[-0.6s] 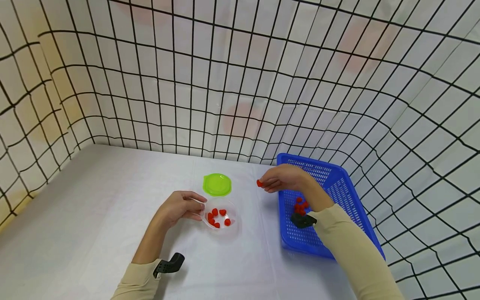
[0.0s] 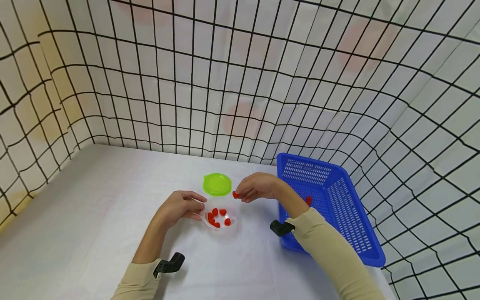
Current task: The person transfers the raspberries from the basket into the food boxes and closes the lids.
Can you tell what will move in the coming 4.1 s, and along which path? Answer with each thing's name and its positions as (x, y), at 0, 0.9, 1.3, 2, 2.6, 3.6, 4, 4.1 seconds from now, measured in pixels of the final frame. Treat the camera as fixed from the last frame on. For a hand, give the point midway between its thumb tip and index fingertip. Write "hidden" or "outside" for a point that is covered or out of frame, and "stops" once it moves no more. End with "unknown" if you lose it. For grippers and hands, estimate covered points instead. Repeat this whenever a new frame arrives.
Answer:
red raspberry: (235, 195) (231, 202) (231, 202) (228, 215) stops
right hand: (239, 191) (234, 199) (234, 199) (235, 199) (244, 187) (292, 183) (307, 187) (308, 189)

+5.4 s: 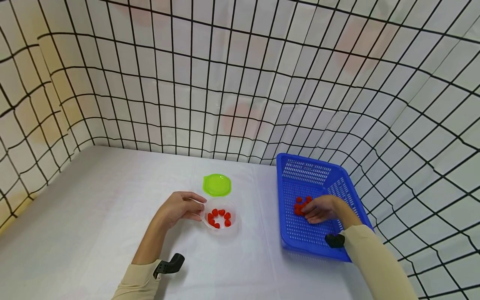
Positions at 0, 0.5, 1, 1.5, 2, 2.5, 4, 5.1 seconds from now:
red raspberry: (302, 212) (303, 212) (306, 206) (295, 193) (273, 186) (245, 194) (227, 217) (223, 226)
right hand: (305, 212) (307, 212) (309, 203) (297, 192) (277, 187) (248, 193) (230, 213) (233, 206)

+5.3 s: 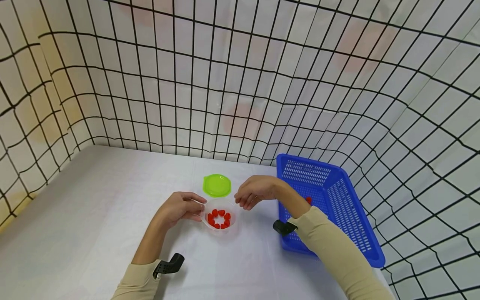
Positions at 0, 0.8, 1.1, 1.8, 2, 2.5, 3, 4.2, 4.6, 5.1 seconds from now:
red raspberry: (297, 212) (297, 212) (297, 212) (297, 212) (297, 212) (297, 212) (299, 213) (301, 214) (304, 210) (291, 196)
right hand: (239, 199) (281, 181) (294, 183) (306, 200) (306, 204) (303, 211) (301, 211) (305, 213) (305, 208) (295, 194)

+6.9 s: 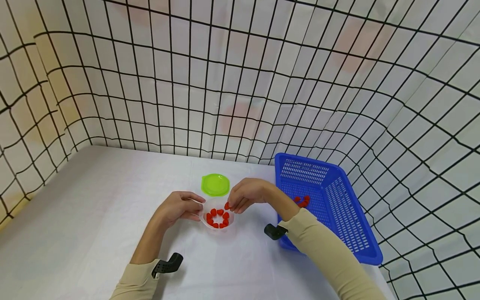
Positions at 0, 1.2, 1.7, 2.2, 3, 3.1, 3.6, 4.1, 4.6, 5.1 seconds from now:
red raspberry: (227, 206) (221, 217) (218, 226) stops
right hand: (231, 205) (225, 213) (226, 214) (225, 210) (264, 182) (271, 181) (297, 184) (310, 189) (315, 190) (316, 194)

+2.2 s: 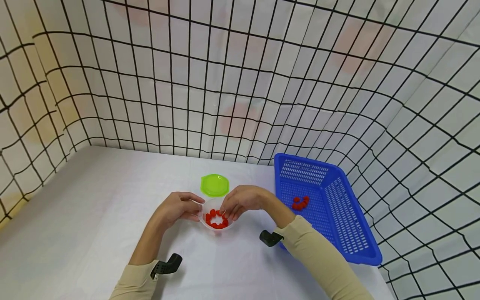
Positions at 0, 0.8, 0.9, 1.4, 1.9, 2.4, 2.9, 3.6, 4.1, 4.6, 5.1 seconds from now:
red raspberry: (306, 199) (306, 199) (306, 199) (306, 199) (306, 199) (306, 199) (306, 199) (307, 199) (307, 198) (312, 193) (301, 182)
right hand: (225, 210) (264, 183) (271, 182) (297, 185) (310, 189) (315, 191) (315, 194) (311, 197) (311, 196) (314, 190) (304, 179)

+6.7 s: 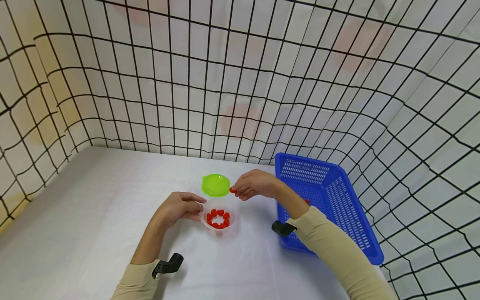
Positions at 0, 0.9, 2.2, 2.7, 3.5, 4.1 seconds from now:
red raspberry: (233, 190) (220, 205) (214, 219) stops
right hand: (236, 189) (224, 204) (228, 200) (251, 181) (302, 181) (316, 193)

